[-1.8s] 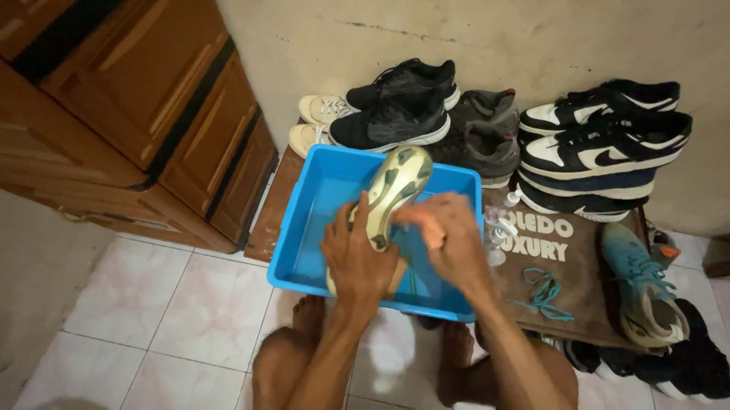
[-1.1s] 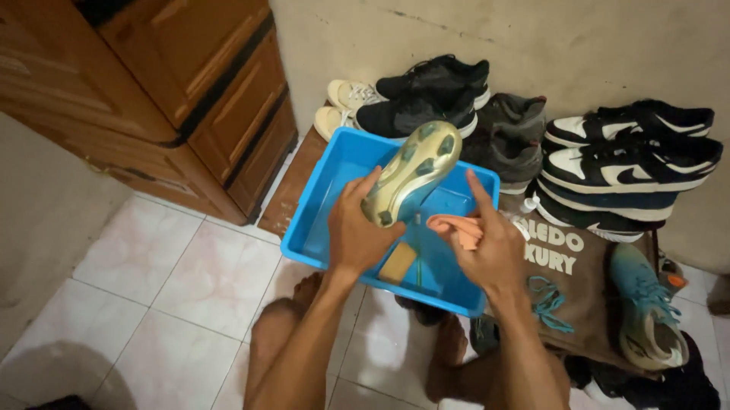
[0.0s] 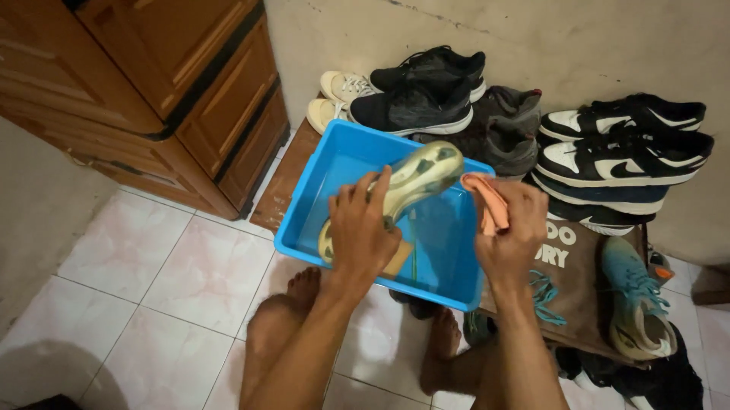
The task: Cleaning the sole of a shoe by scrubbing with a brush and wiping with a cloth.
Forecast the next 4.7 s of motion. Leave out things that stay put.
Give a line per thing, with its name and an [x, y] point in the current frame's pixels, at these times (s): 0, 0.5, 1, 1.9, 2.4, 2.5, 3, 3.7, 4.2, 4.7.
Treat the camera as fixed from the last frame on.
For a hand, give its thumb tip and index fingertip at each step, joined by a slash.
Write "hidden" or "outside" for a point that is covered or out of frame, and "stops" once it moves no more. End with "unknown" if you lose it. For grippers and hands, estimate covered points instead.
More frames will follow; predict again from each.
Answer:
blue and yellow soccer cleat: [394, 199] [404, 212] [405, 206] [401, 197] [423, 187] [426, 190] [435, 173] [397, 174] [374, 180] [363, 184]
orange cloth: [487, 202] [461, 191] [453, 205] [496, 208] [505, 226] [513, 228] [506, 230] [471, 222] [463, 218] [492, 207]
left hand: [382, 224]/[388, 165] [404, 241]/[403, 177] [395, 226]/[397, 169] [402, 193]/[423, 169] [416, 210]/[450, 193] [415, 213]/[451, 192] [414, 190]/[371, 156] [439, 206]/[437, 198] [411, 192]/[408, 177] [427, 195]/[406, 178]
right hand: [479, 188]/[482, 184] [442, 184]/[443, 189] [443, 197]/[425, 200] [518, 178]/[519, 167] [535, 201]/[501, 194] [547, 190]/[522, 233] [544, 188]/[524, 229] [493, 197]/[459, 189] [468, 201]/[462, 170] [493, 195]/[500, 181]

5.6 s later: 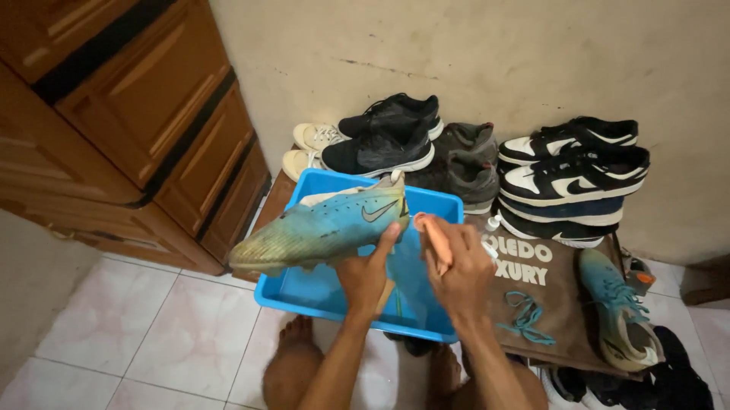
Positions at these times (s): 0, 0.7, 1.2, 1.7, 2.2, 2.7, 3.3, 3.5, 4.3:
blue and yellow soccer cleat: [325, 228] [320, 224] [325, 216] [406, 228] [431, 239] [409, 225] [401, 219] [392, 210] [394, 212]
orange cloth: [435, 239] [441, 240] [437, 239] [440, 273] [467, 264] [489, 249] [442, 247] [464, 244] [438, 247]
left hand: [400, 225]/[368, 221] [379, 224]/[354, 212] [356, 212]/[349, 204] [374, 201]/[391, 223] [437, 285]/[417, 208] [417, 243]/[403, 197] [415, 238]/[395, 199] [410, 226]/[378, 186] [422, 235]/[372, 198]
right hand: [429, 235]/[427, 221] [431, 237]/[434, 226] [429, 232]/[431, 214] [444, 242]/[442, 224] [474, 232]/[464, 222] [468, 235]/[478, 237] [433, 241]/[431, 238] [460, 236]/[460, 232] [419, 235]/[424, 227]

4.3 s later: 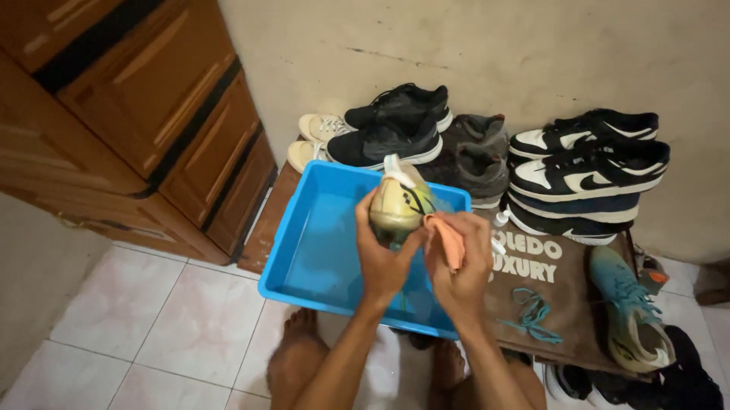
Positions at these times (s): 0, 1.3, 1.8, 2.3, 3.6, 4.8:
blue and yellow soccer cleat: [401, 202] [402, 190] [389, 186] [392, 181] [396, 173] [385, 174]
orange cloth: [447, 239] [412, 233] [402, 238] [414, 227] [413, 244] [412, 251]
left hand: [431, 226]/[379, 187] [374, 221]/[338, 192] [363, 212]/[334, 200] [365, 215]/[340, 204] [364, 218]/[340, 200] [365, 220]/[327, 209]
right hand: [427, 227]/[433, 218] [391, 228]/[395, 224] [392, 230]/[396, 226] [408, 215]/[405, 213] [402, 235]/[413, 223] [399, 237]/[399, 233]

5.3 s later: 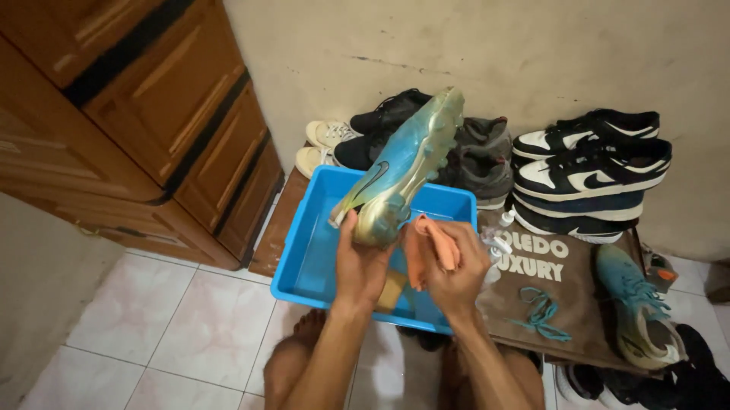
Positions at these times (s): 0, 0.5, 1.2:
blue and yellow soccer cleat: [401, 165] [407, 163] [414, 178]
orange cloth: [431, 247] [440, 256] [429, 263]
left hand: [349, 208]/[367, 205] [365, 209]/[358, 198] [382, 212]/[352, 198]
right hand: [420, 229]/[425, 226] [443, 224]/[448, 205] [416, 239]/[410, 238]

